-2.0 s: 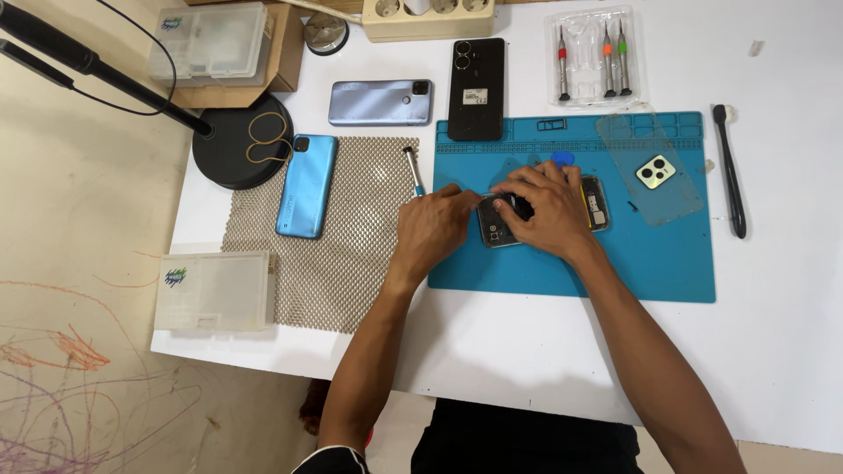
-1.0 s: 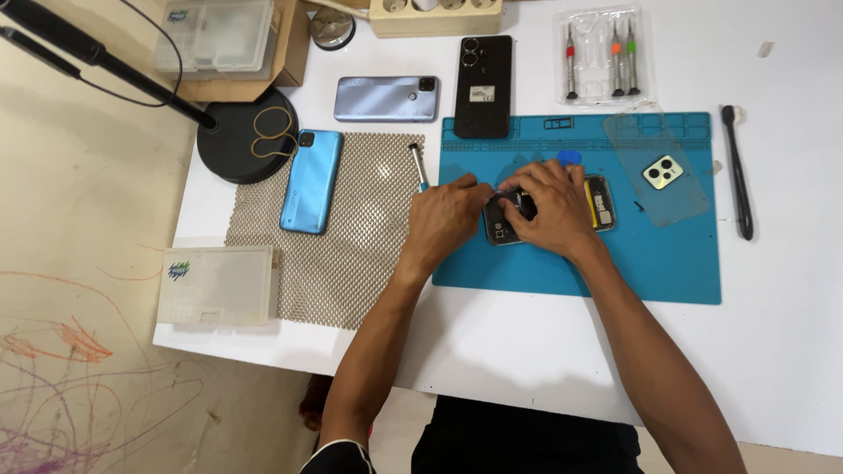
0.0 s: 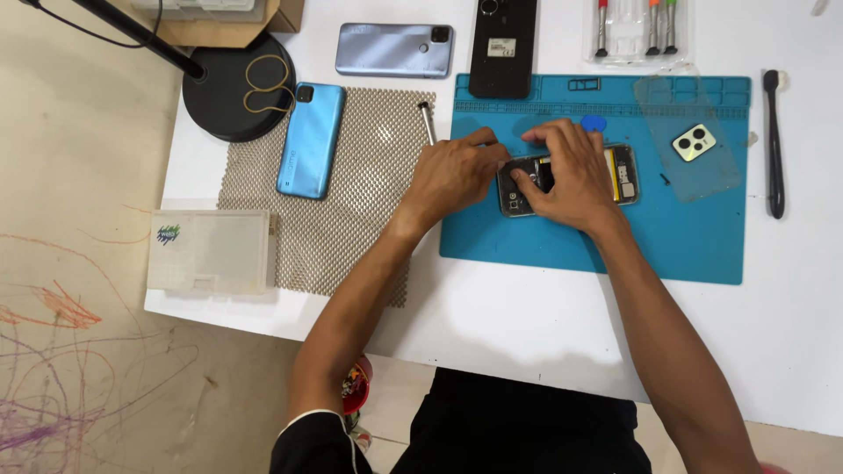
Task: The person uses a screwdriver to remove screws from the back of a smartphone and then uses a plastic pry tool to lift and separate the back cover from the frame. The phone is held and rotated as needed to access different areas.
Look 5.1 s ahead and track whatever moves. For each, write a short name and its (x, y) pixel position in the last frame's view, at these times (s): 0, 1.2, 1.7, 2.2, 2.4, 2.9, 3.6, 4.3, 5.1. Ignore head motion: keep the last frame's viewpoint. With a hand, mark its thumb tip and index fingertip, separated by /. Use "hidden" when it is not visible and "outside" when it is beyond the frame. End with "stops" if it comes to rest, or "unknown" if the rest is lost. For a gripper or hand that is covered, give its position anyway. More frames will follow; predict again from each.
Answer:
left hand: (496, 159)/(501, 162) (512, 165)/(522, 158) (528, 161)/(534, 159) (515, 156)/(529, 154) (520, 155)/(531, 152) (524, 154)/(534, 148) (505, 159)/(500, 164) (513, 154)/(519, 154) (539, 140)/(527, 140)
right hand: (517, 178)/(529, 141) (523, 187)/(548, 127) (595, 138)/(605, 144) (591, 139)/(603, 146) (592, 138)/(605, 147) (590, 139)/(606, 152) (590, 143)/(606, 153) (587, 140)/(602, 151) (586, 140)/(585, 135)

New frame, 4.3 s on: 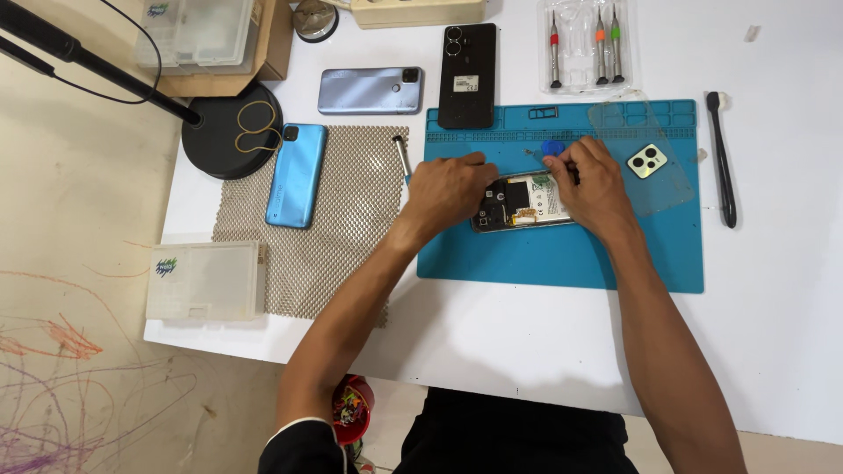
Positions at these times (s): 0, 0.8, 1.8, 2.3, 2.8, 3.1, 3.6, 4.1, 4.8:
small yellow-handled screwdriver: hidden (485, 165) (445, 174) hidden hidden hidden hidden hidden hidden
left hand: (481, 178)/(487, 178) (504, 164)/(494, 165) (463, 168)/(463, 161) (473, 183)/(477, 179) (477, 184)/(483, 180) (480, 181)/(485, 176) (474, 187)/(478, 182) (481, 183)/(485, 180) (488, 179)/(488, 179)
right hand: (547, 161)/(563, 171) (545, 162)/(545, 157) (509, 174)/(514, 170) (518, 173)/(514, 167) (503, 191)/(501, 178) stops

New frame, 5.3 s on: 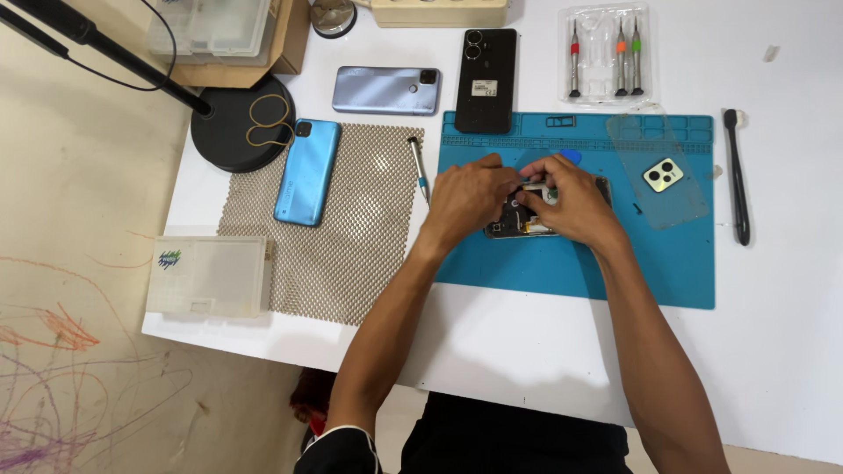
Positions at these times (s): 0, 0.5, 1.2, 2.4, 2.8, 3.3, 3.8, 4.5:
left hand: (509, 183)/(514, 181) (517, 178)/(512, 182) (511, 181)/(510, 185) (476, 194)/(476, 193) (484, 187)/(481, 187) (489, 187)/(489, 186) (496, 185)/(496, 186) (470, 200)/(469, 196)
right hand: (518, 201)/(525, 180) (519, 202)/(528, 178) (519, 202)/(527, 180) (529, 168)/(535, 178) (508, 191)/(517, 188) (518, 185)/(518, 183) (515, 191)/(514, 184) (504, 175)/(511, 175)

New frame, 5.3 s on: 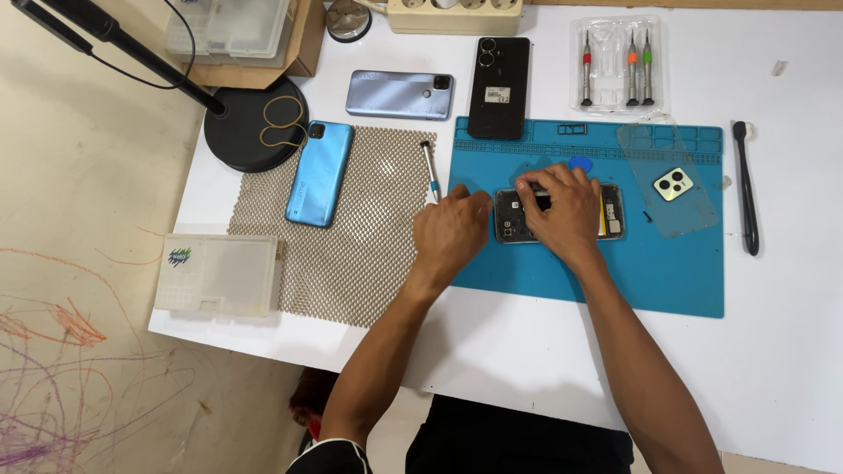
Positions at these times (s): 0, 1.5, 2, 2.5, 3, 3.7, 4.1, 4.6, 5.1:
left hand: (487, 202)/(481, 205) (494, 190)/(488, 196) (503, 189)/(497, 192) (479, 198)/(477, 193) (480, 199)/(478, 200) (485, 214)/(484, 210) (486, 217)/(489, 200) (491, 212)/(497, 194) (492, 217)/(490, 210)
right hand: (517, 186)/(522, 185) (508, 204)/(515, 192) (509, 206)/(518, 191) (495, 202)/(518, 191) (512, 194)/(513, 189) stops

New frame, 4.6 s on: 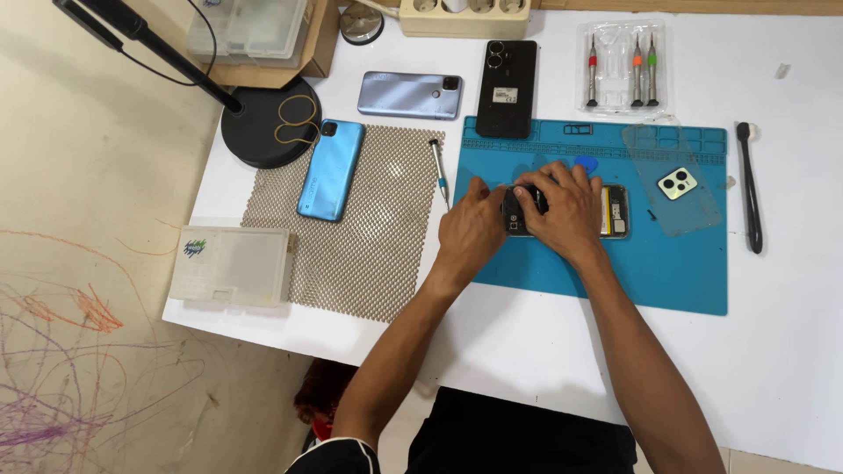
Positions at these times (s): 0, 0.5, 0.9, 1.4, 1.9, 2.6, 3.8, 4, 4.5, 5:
left hand: (495, 207)/(501, 191) (496, 213)/(494, 206) (496, 208)/(497, 199) (497, 204)/(498, 193) (492, 194)/(500, 189) (494, 187)/(496, 186) (519, 183)/(518, 178) stops
right hand: (514, 193)/(519, 187) (517, 194)/(519, 189) (520, 198)/(521, 188) (524, 197)/(523, 188) (523, 201)/(531, 184) (532, 215)/(557, 167) (537, 199)/(555, 186) (535, 191)/(547, 187) stops

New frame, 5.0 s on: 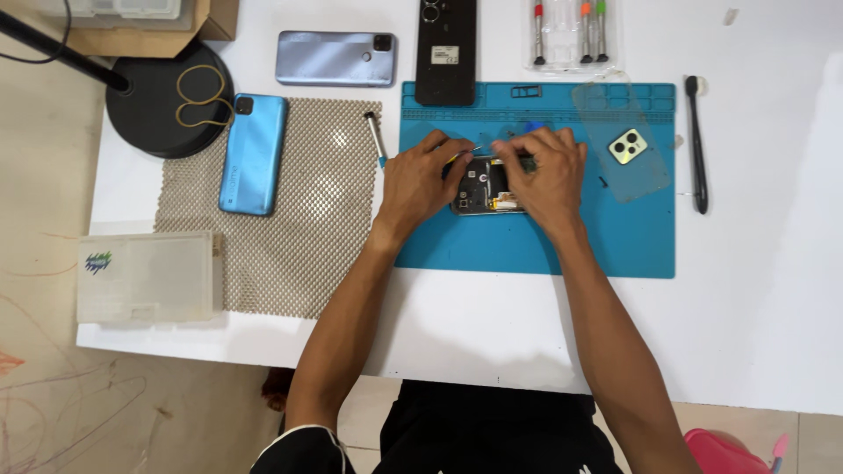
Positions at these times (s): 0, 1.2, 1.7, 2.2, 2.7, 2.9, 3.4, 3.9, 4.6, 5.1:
opened smartphone with exposed internals: (516, 184) (514, 182) (513, 182) (504, 187) stops
left hand: (470, 156)/(469, 148) (468, 156)/(468, 148) (460, 163)/(459, 161) (451, 170)/(449, 172) (452, 179)/(450, 179) (452, 180)/(453, 175) (457, 182)/(466, 171) (459, 179)/(469, 170) (478, 173)/(485, 166) (478, 171)/(487, 167)
right hand: (491, 154)/(504, 154) (516, 131)/(524, 139) (538, 156)/(548, 146) (546, 153)/(552, 142) (529, 160)/(543, 149) (529, 161)/(542, 148) (529, 162)/(543, 146) (524, 174)/(510, 174) stops

